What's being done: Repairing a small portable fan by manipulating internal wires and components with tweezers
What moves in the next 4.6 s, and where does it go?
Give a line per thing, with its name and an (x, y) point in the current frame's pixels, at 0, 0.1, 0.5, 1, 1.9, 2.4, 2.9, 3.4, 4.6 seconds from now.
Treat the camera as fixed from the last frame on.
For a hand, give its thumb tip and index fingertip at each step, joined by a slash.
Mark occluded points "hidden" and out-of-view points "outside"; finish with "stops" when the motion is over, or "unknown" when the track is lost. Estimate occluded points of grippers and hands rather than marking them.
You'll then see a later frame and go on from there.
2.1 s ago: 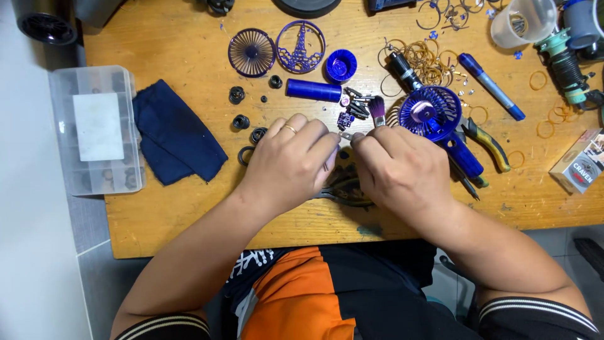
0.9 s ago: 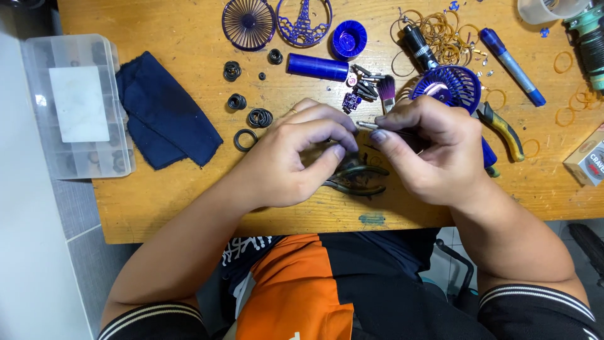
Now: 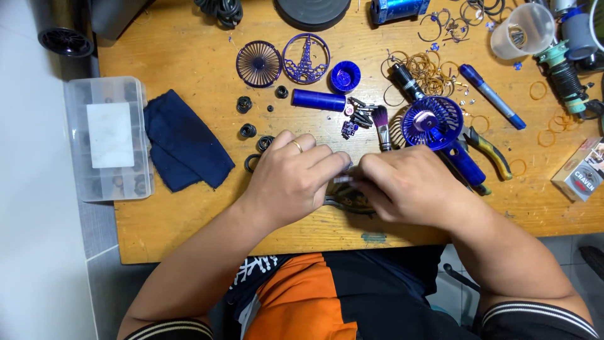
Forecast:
small metal strip with copper coils: (345, 178) (358, 181) (357, 174) (350, 184) (362, 150) (373, 144) (359, 188) (357, 170) (360, 151)
left hand: (330, 164)/(347, 162) (330, 167)/(349, 165) (333, 165)/(349, 166) (334, 169)/(348, 168) (327, 165)/(347, 167) (329, 164)/(349, 167) (333, 167)/(350, 172) (329, 164)/(346, 169) (328, 169)/(347, 176)
right hand: (365, 182)/(373, 180) (366, 180)/(371, 177) (371, 174)/(379, 170) (370, 189)/(374, 181) (377, 166)/(379, 161) (374, 162)/(374, 155) (372, 184)/(375, 182) (370, 178)/(368, 176) (369, 161)/(376, 158)

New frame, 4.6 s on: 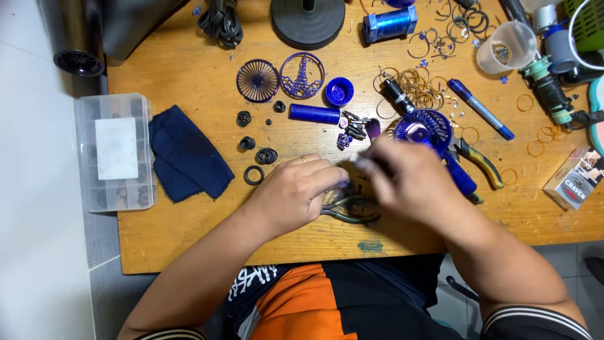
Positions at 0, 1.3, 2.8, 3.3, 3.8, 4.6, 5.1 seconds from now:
small metal strip with copper coils: (355, 161) (367, 156) (341, 210) (366, 157) (350, 204) (370, 173) (356, 195)
left hand: (324, 179)/(343, 185) (332, 182)/(338, 191) (313, 187)/(332, 183) (321, 189)/(337, 190) (317, 188)/(335, 188) (341, 189)/(341, 190) (339, 190)/(362, 162)
right hand: (364, 170)/(371, 168) (369, 169)/(369, 164) (358, 203)/(364, 199) (372, 168)/(373, 167) (367, 184)/(375, 187) (378, 178)/(381, 178) (370, 198)/(377, 195)

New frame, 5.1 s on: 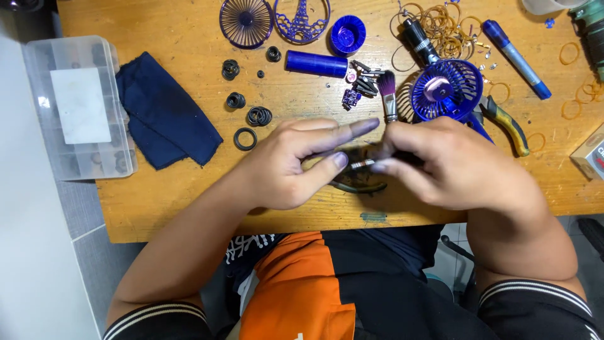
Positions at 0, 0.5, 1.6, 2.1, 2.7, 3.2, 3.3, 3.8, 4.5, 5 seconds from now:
small metal strip with copper coils: (363, 163) (362, 178) (367, 181) (349, 188) (350, 124) (358, 130) (357, 131) (352, 128) (345, 119) (349, 120)
left hand: (345, 159)/(375, 126) (329, 144)/(356, 119) (339, 148)/(347, 154) (346, 154)/(342, 160) (343, 150)/(337, 153) (342, 150)/(338, 153) (341, 148)/(336, 153) (342, 138)/(334, 147) (340, 123)/(361, 110) (331, 132)/(360, 109)
right hand: (380, 167)/(388, 164) (378, 182)/(390, 177) (385, 166)/(383, 165) (373, 184)/(371, 185) (365, 133)/(371, 128) (369, 140)/(366, 121) (368, 139)/(362, 130) (371, 128)/(361, 130) (362, 124)/(364, 114) (366, 126)/(377, 119)

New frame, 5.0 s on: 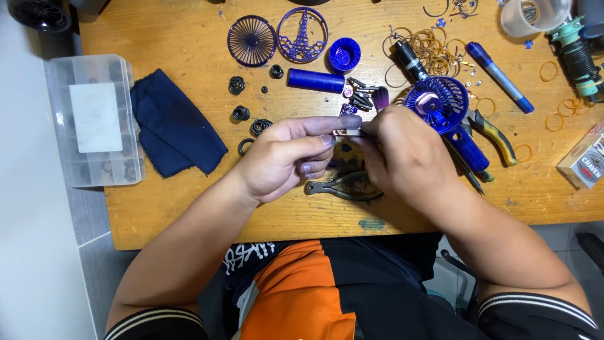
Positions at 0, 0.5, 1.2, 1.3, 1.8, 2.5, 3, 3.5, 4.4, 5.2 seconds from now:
small metal strip with copper coils: (347, 132) (349, 135) (377, 120) (374, 117) (374, 105) (364, 123) (364, 130) (385, 95) (370, 117) (362, 129)
left hand: (330, 143)/(357, 122) (329, 141)/(358, 121) (334, 150)/(361, 138) (336, 146)/(360, 141) (336, 142)/(354, 142) (338, 153)/(353, 149) (339, 154)/(354, 148) (345, 170)/(349, 163) (343, 172)/(365, 143) (335, 179)/(371, 153)
right hand: (363, 138)/(373, 132) (368, 136)/(373, 124) (389, 120)/(375, 104) (386, 120)/(373, 102) (377, 109)/(373, 97) (374, 132)/(382, 129) (367, 137)/(368, 136) (389, 104)/(377, 96) (378, 123)/(376, 109) (370, 135)/(363, 125)

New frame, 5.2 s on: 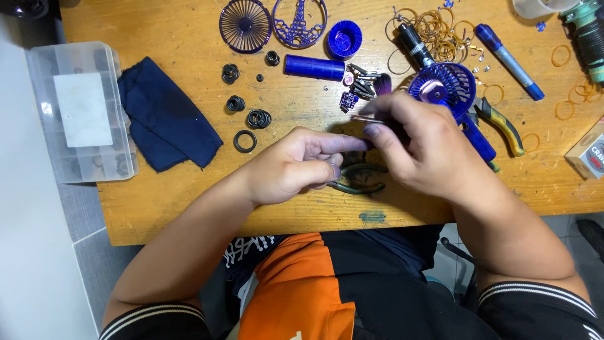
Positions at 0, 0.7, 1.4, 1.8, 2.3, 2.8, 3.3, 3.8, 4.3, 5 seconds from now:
small metal strip with copper coils: (364, 119) (361, 123) (349, 126) (347, 124) (349, 127) (346, 127) (354, 128) (352, 134) (353, 129) (355, 115)
left hand: (336, 172)/(373, 144) (335, 170)/(372, 149) (335, 167)/(361, 161) (333, 164)/(355, 160) (334, 174)/(356, 169) (334, 179)/(357, 173) (335, 178)/(357, 173) (333, 180)/(356, 176) (332, 180)/(355, 174) (335, 137)/(347, 123)
right hand: (372, 125)/(365, 114) (367, 130)/(377, 126) (365, 133)/(354, 125) (362, 133)/(354, 129) (356, 136)/(352, 127) (360, 128)/(350, 132) (357, 135)/(358, 130) (361, 138)/(356, 137) (361, 133)/(353, 135) (370, 124)/(363, 110)

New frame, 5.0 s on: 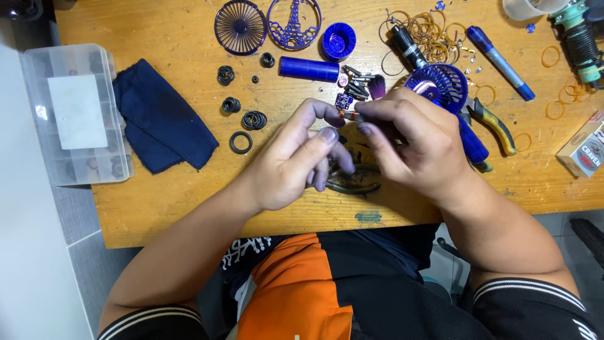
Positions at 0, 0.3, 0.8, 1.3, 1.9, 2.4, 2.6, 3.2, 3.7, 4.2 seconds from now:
small metal strip with copper coils: (350, 115) (353, 118) (339, 116) (337, 116) (333, 187) (334, 180) (327, 121) (333, 184) (318, 137) (325, 165)
left hand: (330, 137)/(342, 123) (339, 151)/(325, 110) (343, 129)/(351, 132) (329, 135)/(340, 140) (316, 180)/(311, 193) (311, 168)/(324, 176) (311, 134)/(318, 138) (313, 171)/(321, 184) (306, 145)/(319, 154) (315, 156)/(333, 166)
right hand: (364, 124)/(358, 110) (364, 125)/(365, 115) (340, 141)/(351, 130) (346, 151)/(336, 118) (346, 158)/(351, 169) (343, 158)/(343, 171) (337, 150)/(335, 161) (340, 159)/(341, 171) (346, 154)/(343, 171) (343, 139)/(340, 156)

